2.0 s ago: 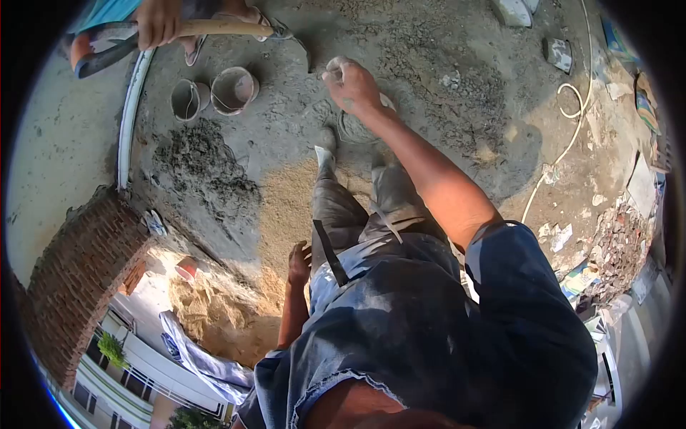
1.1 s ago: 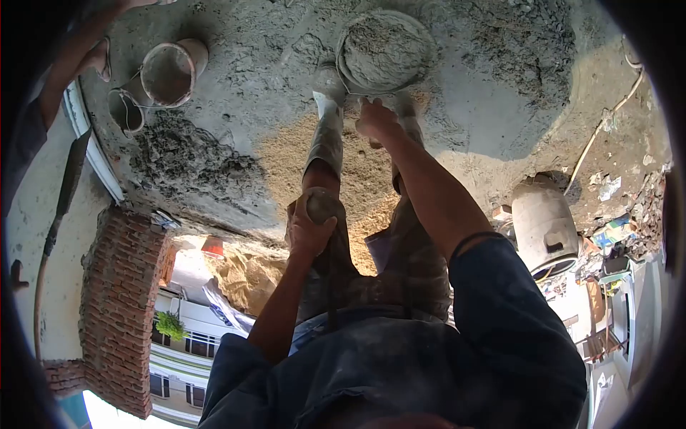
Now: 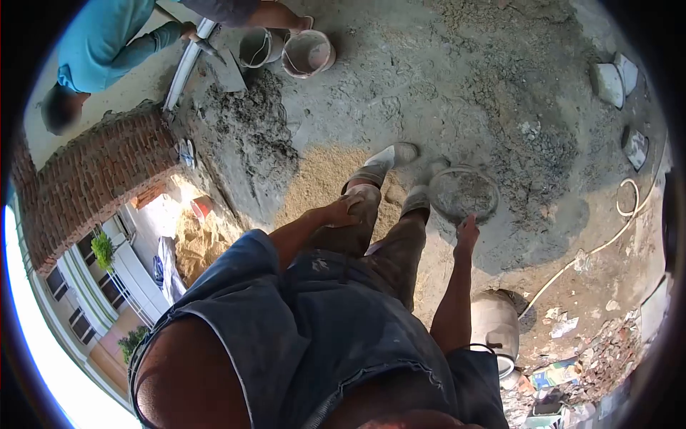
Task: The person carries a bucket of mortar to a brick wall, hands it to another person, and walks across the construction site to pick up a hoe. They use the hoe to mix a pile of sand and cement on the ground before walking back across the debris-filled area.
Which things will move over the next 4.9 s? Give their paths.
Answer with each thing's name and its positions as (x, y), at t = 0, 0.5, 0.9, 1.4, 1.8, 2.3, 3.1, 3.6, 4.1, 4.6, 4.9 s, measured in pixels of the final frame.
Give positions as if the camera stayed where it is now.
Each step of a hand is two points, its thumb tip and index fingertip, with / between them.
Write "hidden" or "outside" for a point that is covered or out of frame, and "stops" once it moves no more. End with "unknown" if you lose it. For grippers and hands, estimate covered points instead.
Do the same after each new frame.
bucket filled with mortar: (463, 194) (441, 289) (385, 289) (371, 303) (381, 304) (391, 305) (380, 365) (376, 384) (373, 406) (368, 406) (366, 406)
left hand: (356, 216)/(358, 190) (337, 156)/(335, 152) (546, 237)/(544, 225) (572, 346)/(575, 338) (478, 420)/(482, 415) (430, 421)/(432, 418) outside/(453, 428) outside outside outside outside
right hand: (473, 211)/(466, 226) (447, 321)/(438, 321) (383, 316)/(379, 313) (360, 329)/(365, 326) (366, 322)/(372, 316) (378, 336)/(380, 329) (381, 376)/(381, 371) (372, 400)/(373, 397) (365, 417)/(368, 417) (373, 407)/(370, 405) (370, 397)/(368, 395)

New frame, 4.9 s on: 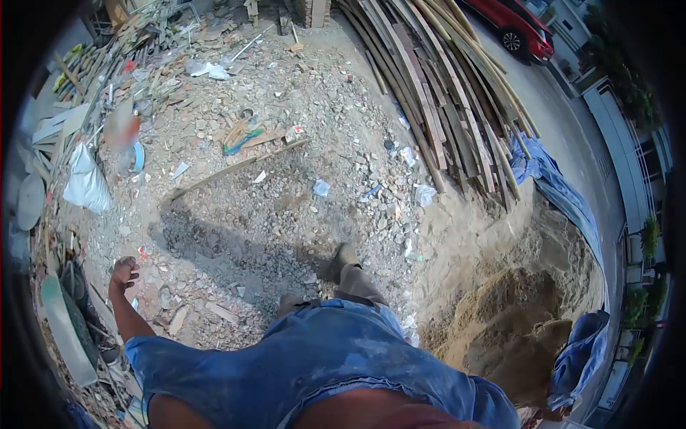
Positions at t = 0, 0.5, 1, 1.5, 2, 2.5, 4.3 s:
bucket filled with mortar: (416, 303) (422, 200) (389, 108) (352, 41) (323, 18) outside hidden
left hand: (133, 259)/(134, 258) (197, 120)/(196, 126) (197, 72)/(196, 77) (194, 23)/(191, 30) (192, 26)/(192, 30) (191, 6)/(190, 10) outside
right hand: (402, 336)/(406, 336) (439, 205)/(434, 209) (408, 107)/(406, 111) (361, 39)/(361, 40) (332, 14)/(333, 16) outside outside

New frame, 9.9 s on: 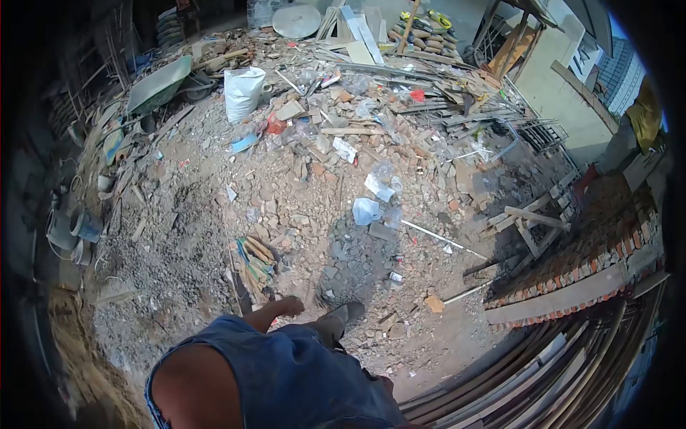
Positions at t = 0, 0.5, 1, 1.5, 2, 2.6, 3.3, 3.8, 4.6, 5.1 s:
left hand: (297, 315)/(298, 311) (274, 326)/(278, 323) (275, 311)/(276, 311) (251, 311)/(257, 308) (253, 318)/(254, 316) (251, 334)/(251, 333) (245, 344)/(245, 345) (237, 330)/(238, 332) outside outside
right hand: (373, 375)/(377, 376) (361, 405)/(366, 405) (361, 376)/(358, 378) (340, 382)/(341, 382) (362, 361)/(361, 361) (354, 368)/(354, 368) (363, 360)/(362, 363) (348, 340)/(348, 341) (354, 350)/(355, 350) (360, 353)/(359, 356)

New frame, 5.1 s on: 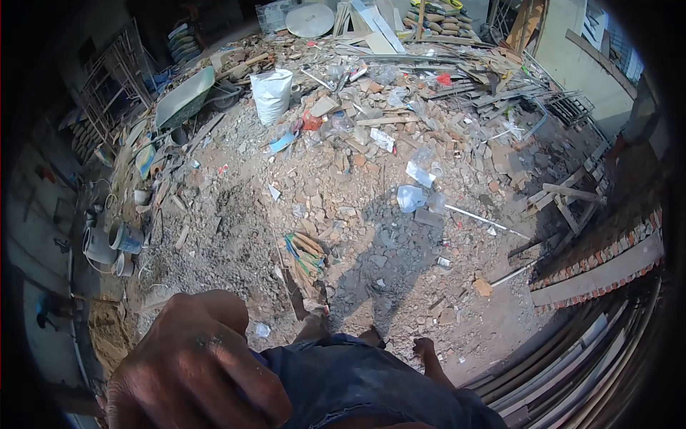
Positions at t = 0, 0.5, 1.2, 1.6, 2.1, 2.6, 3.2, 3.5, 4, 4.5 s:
left hand: outside outside (292, 318)/(292, 317) (287, 330)/(289, 333) (296, 316)/(296, 319) (309, 311)/(309, 315) (313, 317)/(313, 319) (316, 317)/(315, 317) (316, 320)/(315, 319) (309, 328)/(309, 328)

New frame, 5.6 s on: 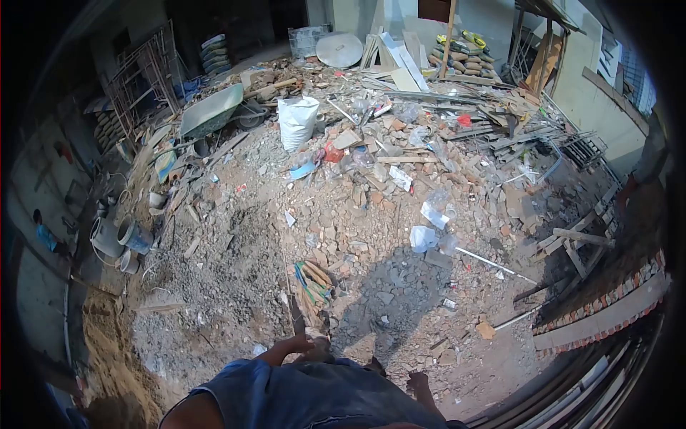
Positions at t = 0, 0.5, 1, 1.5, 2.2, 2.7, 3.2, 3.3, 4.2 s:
left hand: (314, 344)/(314, 343) (313, 343)/(312, 342) (314, 346)/(312, 344) (317, 347)/(315, 346) (314, 352)/(311, 354) (305, 355)/(303, 355) (295, 351)/(295, 350) (295, 351)/(295, 350) (300, 352)/(300, 351)

